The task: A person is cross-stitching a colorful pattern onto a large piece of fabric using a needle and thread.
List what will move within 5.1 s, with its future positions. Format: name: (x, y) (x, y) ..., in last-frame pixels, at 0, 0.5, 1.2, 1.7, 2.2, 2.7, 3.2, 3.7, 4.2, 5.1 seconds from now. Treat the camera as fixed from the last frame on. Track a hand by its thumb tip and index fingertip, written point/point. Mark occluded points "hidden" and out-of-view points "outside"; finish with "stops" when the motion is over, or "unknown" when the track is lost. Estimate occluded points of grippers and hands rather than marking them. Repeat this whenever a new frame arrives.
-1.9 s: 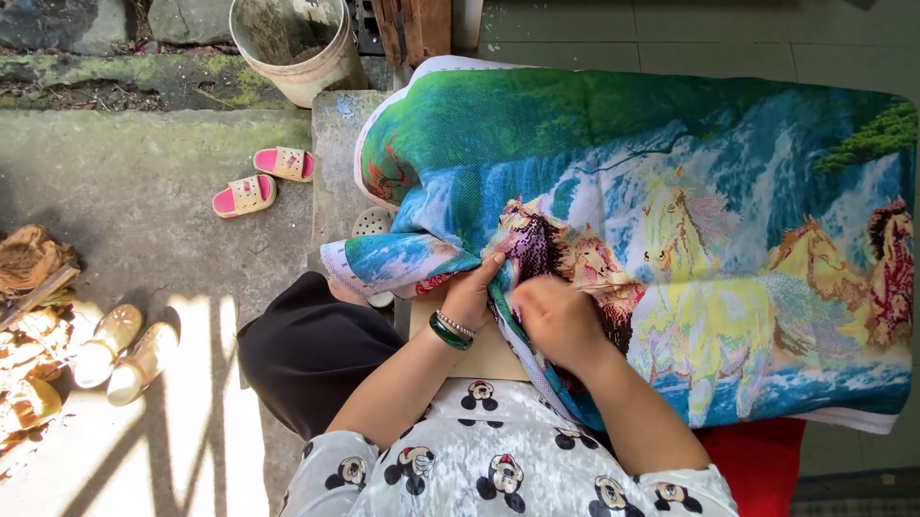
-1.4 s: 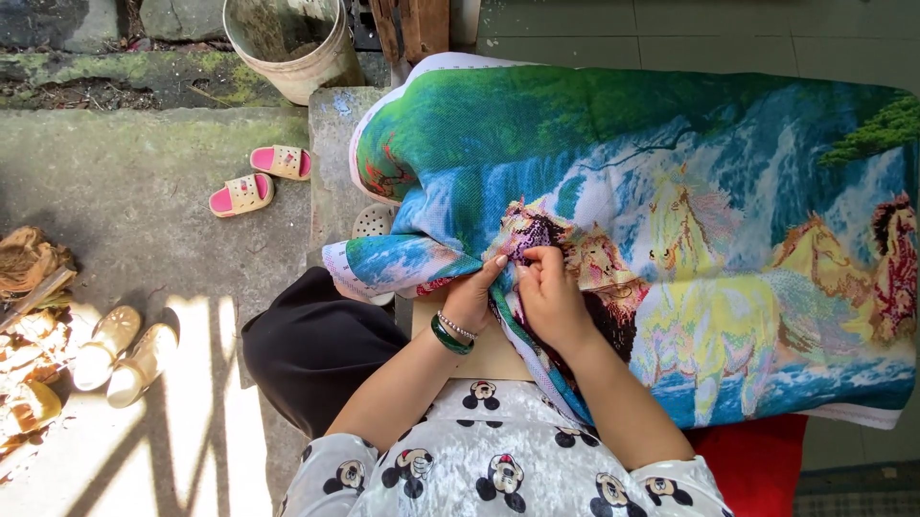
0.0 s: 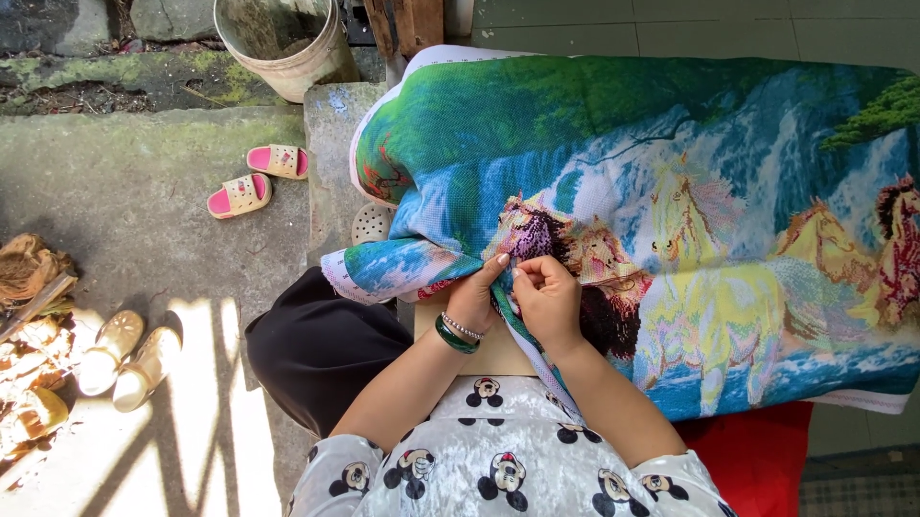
needle with red thread: (512, 267) (513, 265) (511, 260) (509, 259) (507, 259) (506, 259) (506, 261) (512, 258) (504, 242) (510, 257)
right hand: (518, 273)/(516, 270) (517, 273)/(514, 271) (516, 267)/(519, 266) (514, 267)/(518, 265) (513, 265)/(517, 266) (512, 267)/(515, 267) (512, 266)/(514, 267) (510, 273)/(519, 264) (513, 251)/(507, 240) outside

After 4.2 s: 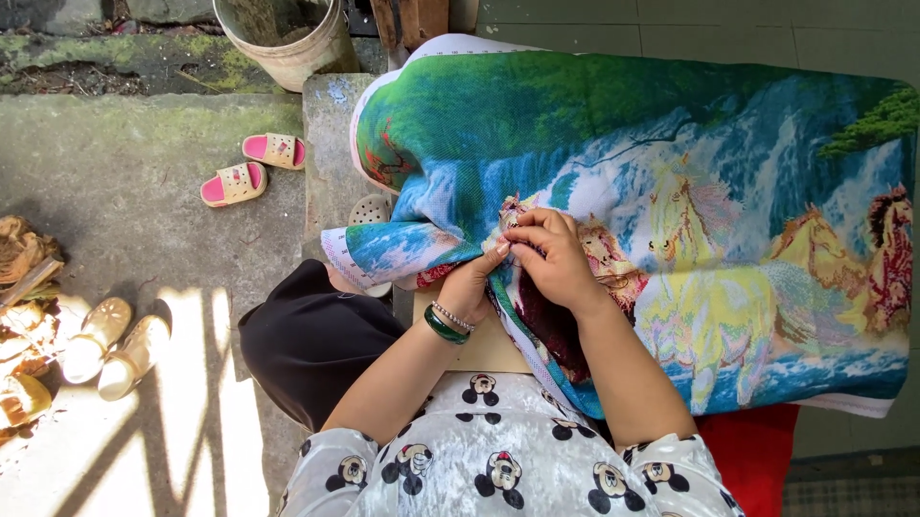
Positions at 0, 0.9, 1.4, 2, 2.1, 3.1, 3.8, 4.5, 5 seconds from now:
needle with red thread: (505, 238) (510, 253) (513, 260) (512, 261) stops
right hand: (513, 247)/(508, 236) outside (517, 269)/(520, 262) (518, 268)/(516, 265) (519, 267)/(516, 265) (513, 265)/(513, 265) stops

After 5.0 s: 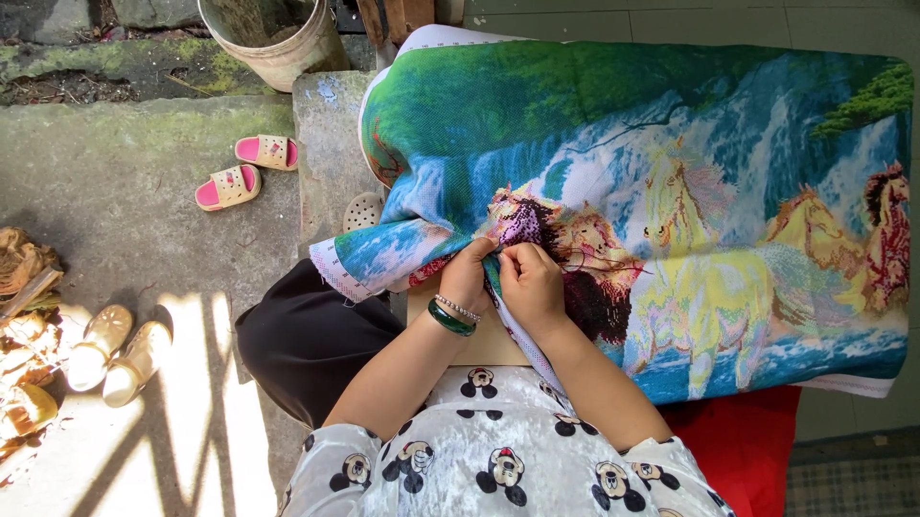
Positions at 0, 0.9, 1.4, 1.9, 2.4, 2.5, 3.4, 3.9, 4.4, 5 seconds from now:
needle with red thread: (499, 251) (498, 251) (499, 251) (498, 250) (498, 250) (498, 251) (497, 253) (503, 248) (502, 232) (511, 248)
right hand: (505, 256)/(505, 257) (504, 256)/(505, 259) (505, 254)/(506, 257) (504, 253)/(506, 257) (505, 256)/(506, 260) (505, 256)/(506, 260) (503, 256)/(506, 258) (504, 265)/(510, 247) (504, 250)/(510, 228) (520, 251)/(513, 254)

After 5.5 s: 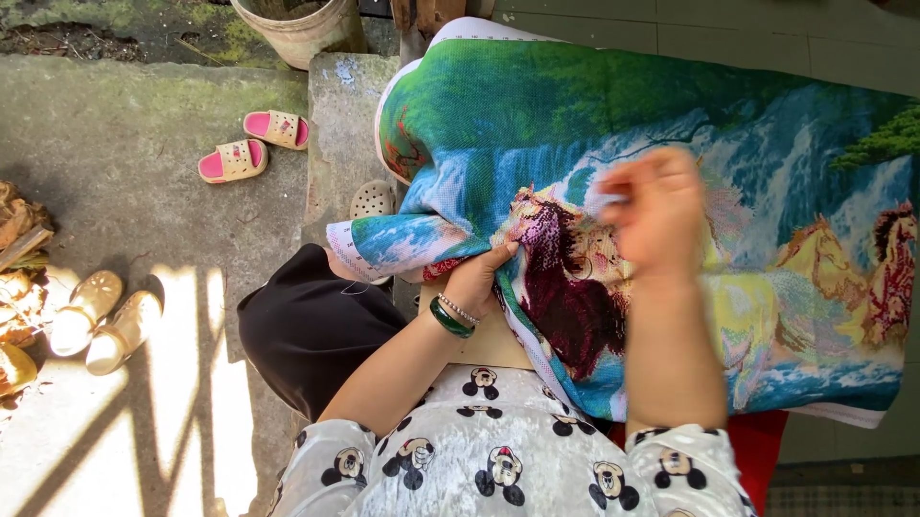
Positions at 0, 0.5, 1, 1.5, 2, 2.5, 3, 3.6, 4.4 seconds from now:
needle with red thread: (594, 188) (555, 226) (525, 255) stops
right hand: (647, 155)/(638, 176) (891, 185)/(893, 182) (532, 264)/(533, 260) stops

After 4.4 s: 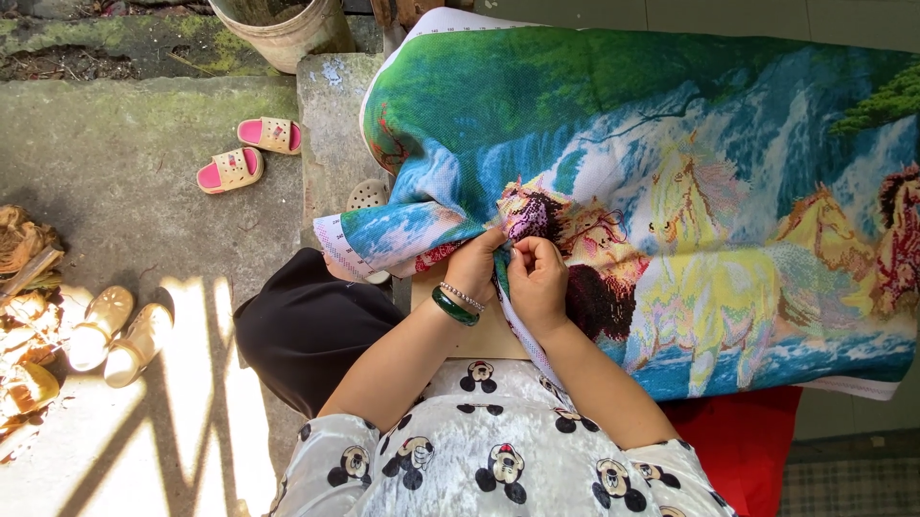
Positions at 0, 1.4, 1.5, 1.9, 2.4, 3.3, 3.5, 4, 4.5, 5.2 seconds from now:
needle with red thread: (510, 244) (509, 243) (510, 243) (509, 243) (510, 244) (514, 233) (511, 237) (510, 237) (501, 234) (539, 186)
right hand: (517, 252)/(518, 248) (517, 245)/(518, 246) (517, 245)/(518, 246) (515, 244)/(516, 246) (516, 243)/(516, 245) (523, 231)/(523, 231) (514, 280)/(522, 282) (514, 258)/(523, 233) (512, 235)/(504, 230) (569, 172)/(568, 180)

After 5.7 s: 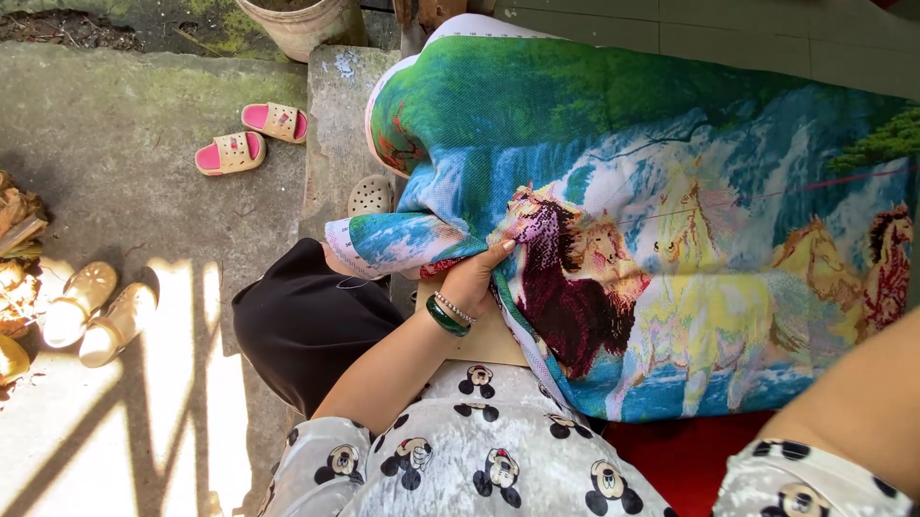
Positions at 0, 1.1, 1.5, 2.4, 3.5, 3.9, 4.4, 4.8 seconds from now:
right hand: (707, 161)/(717, 168) (534, 257)/(535, 254) (533, 255)/(534, 253) (523, 255)/(528, 250) stops

